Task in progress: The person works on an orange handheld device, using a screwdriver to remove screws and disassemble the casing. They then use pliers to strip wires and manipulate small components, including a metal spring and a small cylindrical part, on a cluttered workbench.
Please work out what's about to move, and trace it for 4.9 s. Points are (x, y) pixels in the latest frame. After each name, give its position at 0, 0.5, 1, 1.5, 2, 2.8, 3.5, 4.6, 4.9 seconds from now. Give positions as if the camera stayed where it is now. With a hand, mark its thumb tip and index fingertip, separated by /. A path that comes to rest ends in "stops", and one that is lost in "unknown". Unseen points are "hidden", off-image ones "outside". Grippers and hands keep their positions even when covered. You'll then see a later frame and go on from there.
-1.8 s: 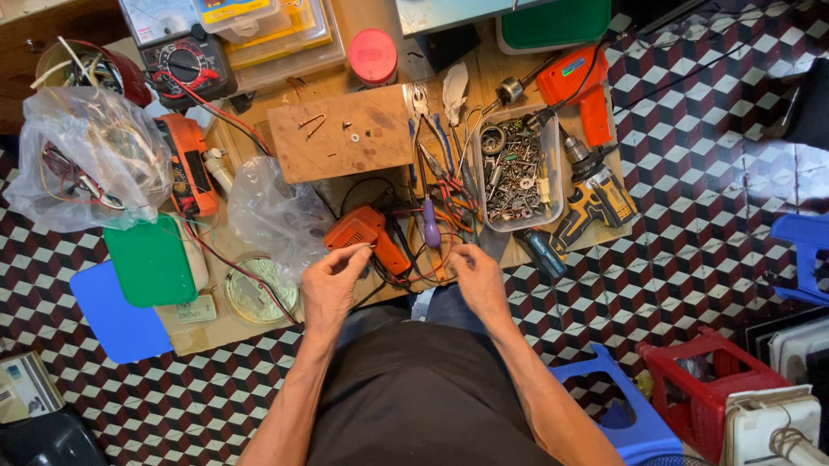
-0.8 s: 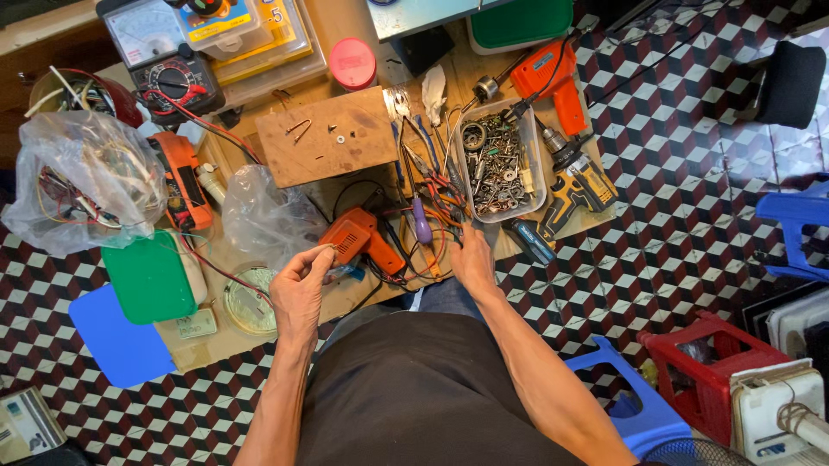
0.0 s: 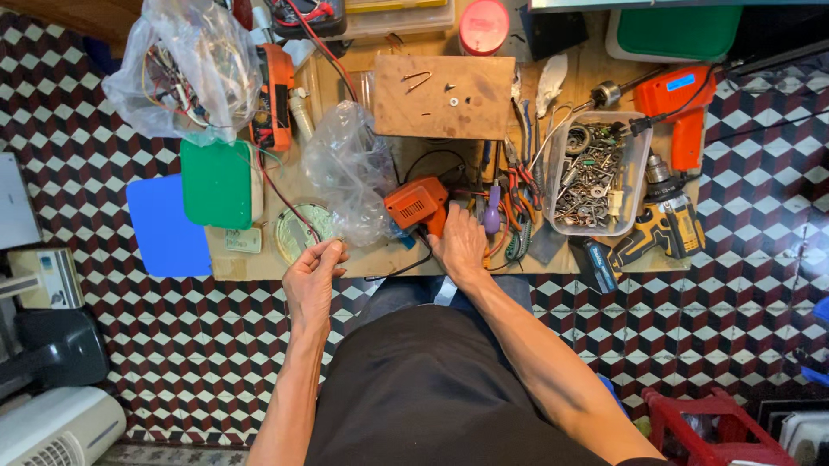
orange soldering gun: (421, 207) (439, 217) (475, 220) (413, 216) (412, 217) (382, 236) stops
empty clear plastic bag: (350, 175) (348, 174) (284, 188) (285, 208) (276, 222) stops
blue-handled pliers: (521, 114) (521, 114) (521, 114) (521, 114) (521, 114) (521, 114) (545, 149) (644, 235) (640, 215)
small copper wire piece: (342, 243) hidden hidden hidden hidden (446, 220) (472, 181) (526, 126) (528, 123)
left hand: (336, 244)/(340, 242) (389, 201)/(393, 199) (310, 210)/(307, 210) (303, 244)/(299, 245) (382, 229)/(377, 224) (441, 225)/(438, 216) (466, 188)/(467, 175) (511, 146)/(516, 123) (513, 140)/(517, 120)
right hand: (431, 237)/(452, 210) (448, 245)/(466, 233) (474, 253)/(494, 245) (425, 242)/(437, 230) (463, 239)/(474, 220) (527, 186)/(538, 170) (545, 162)/(561, 160) (644, 227)/(621, 204) (598, 238)/(577, 198)

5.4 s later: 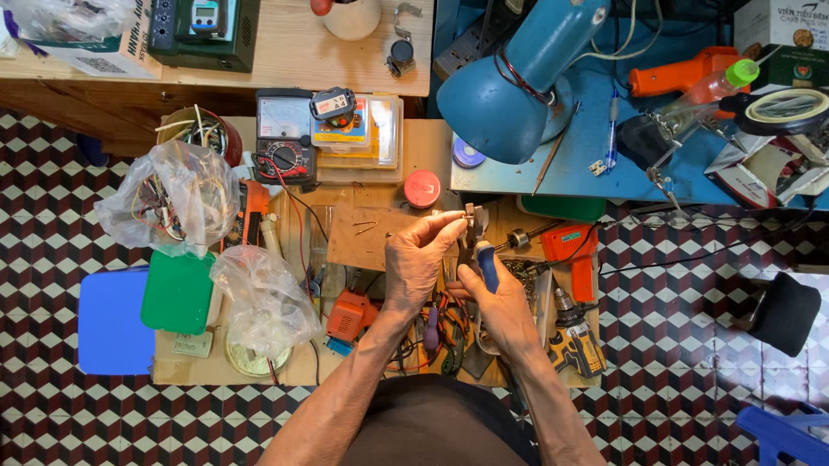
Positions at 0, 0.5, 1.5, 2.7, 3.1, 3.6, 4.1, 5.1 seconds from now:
left hand: (459, 225)/(462, 215) (463, 228)/(465, 216) (472, 232)/(470, 214) stops
right hand: (464, 270)/(466, 257) (464, 264)/(469, 253) (473, 264)/(489, 243) (471, 264)/(487, 261) (473, 265)/(487, 261) (474, 265)/(487, 260) (474, 268)/(481, 273) (471, 269)/(476, 270)

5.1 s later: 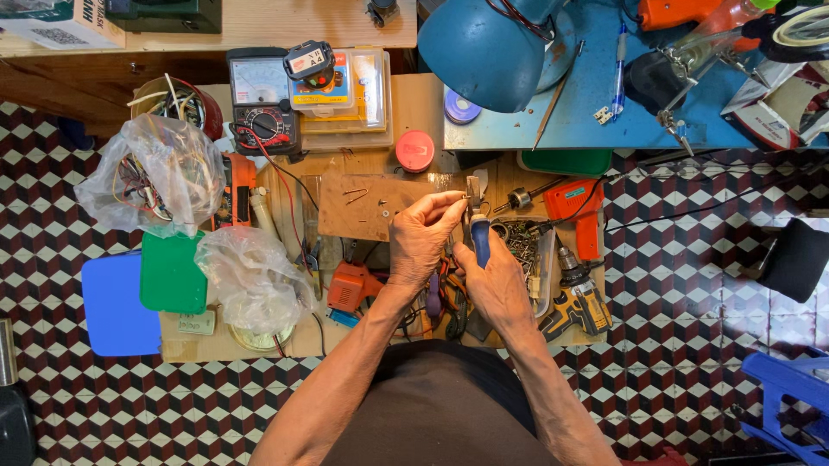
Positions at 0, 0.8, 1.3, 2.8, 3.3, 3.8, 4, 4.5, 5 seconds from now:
blue-handled pliers: (478, 224) (477, 224) (475, 226) (460, 249) (478, 229) (472, 219) stops
small copper wire piece: (466, 197) (465, 196) (463, 197) (445, 229) (468, 203) (464, 192) stops
left hand: (462, 207)/(462, 195) (460, 205)/(459, 193) (459, 206)/(459, 195) (443, 236)/(438, 220) (463, 216)/(459, 202) (458, 204)/(457, 189) (457, 203)/(456, 191) (457, 205)/(452, 188) (459, 207)/(443, 186)
right hand: (460, 245)/(466, 244) (460, 242)/(470, 246) (457, 247)/(469, 258) (441, 270)/(445, 271) (457, 250)/(463, 238) (451, 239)/(454, 238) stops

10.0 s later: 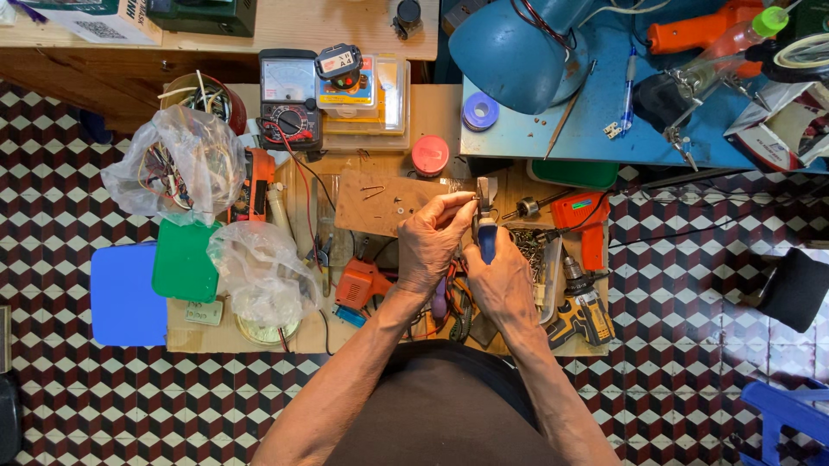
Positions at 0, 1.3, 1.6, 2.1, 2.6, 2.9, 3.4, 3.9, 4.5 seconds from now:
blue-handled pliers: (486, 224) (486, 228) (486, 228) (491, 236) (478, 277) (476, 285) (477, 293) (506, 334) (485, 385)
left hand: (471, 207)/(471, 194) (477, 214)/(464, 185) (477, 212)/(470, 192) (475, 225)/(469, 202) (500, 304)/(492, 288) (503, 305)/(487, 295) (496, 309)/(483, 305) (526, 340)/(506, 332) (488, 394)/(488, 391)
right hand: (474, 245)/(480, 248) (469, 242)/(480, 243) (471, 245)/(480, 245) (471, 255)/(477, 255) (463, 288)/(463, 297) (461, 291)/(464, 297) (464, 301)/(466, 306) (497, 340)/(483, 325) (515, 374)/(446, 379)

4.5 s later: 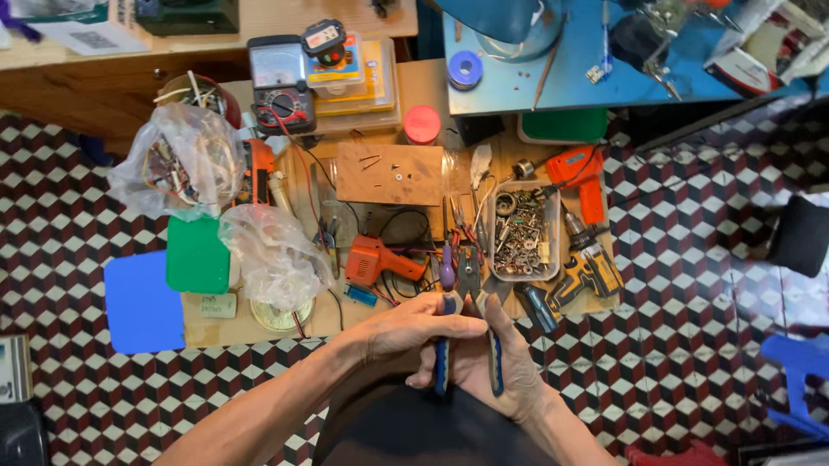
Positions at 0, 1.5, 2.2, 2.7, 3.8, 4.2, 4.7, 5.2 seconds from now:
orange soldering gun: (377, 261) (377, 261) (377, 261) (377, 261) (377, 261) (382, 257) (396, 259) (392, 262)
blue-handled pliers: (468, 315) (442, 269) (460, 245) (457, 218) hidden hidden hidden hidden
small copper wire piece: hidden hidden (443, 205) (440, 179) (444, 199) (455, 241) (452, 259) (423, 259)
left hand: (471, 323)/(475, 326) (439, 253)/(432, 227) (435, 214)/(438, 199) (427, 185)/(433, 179) (436, 201)/(429, 192) (370, 255)/(344, 237) (386, 265)/(364, 227) (389, 268)/(366, 241)
right hand: (492, 296)/(429, 310) (449, 271)/(402, 295) (439, 270)/(444, 264) (449, 247)/(440, 238) (457, 201)/(453, 200) (471, 243)/(466, 247) (464, 268)/(462, 262) (429, 265)/(427, 262)

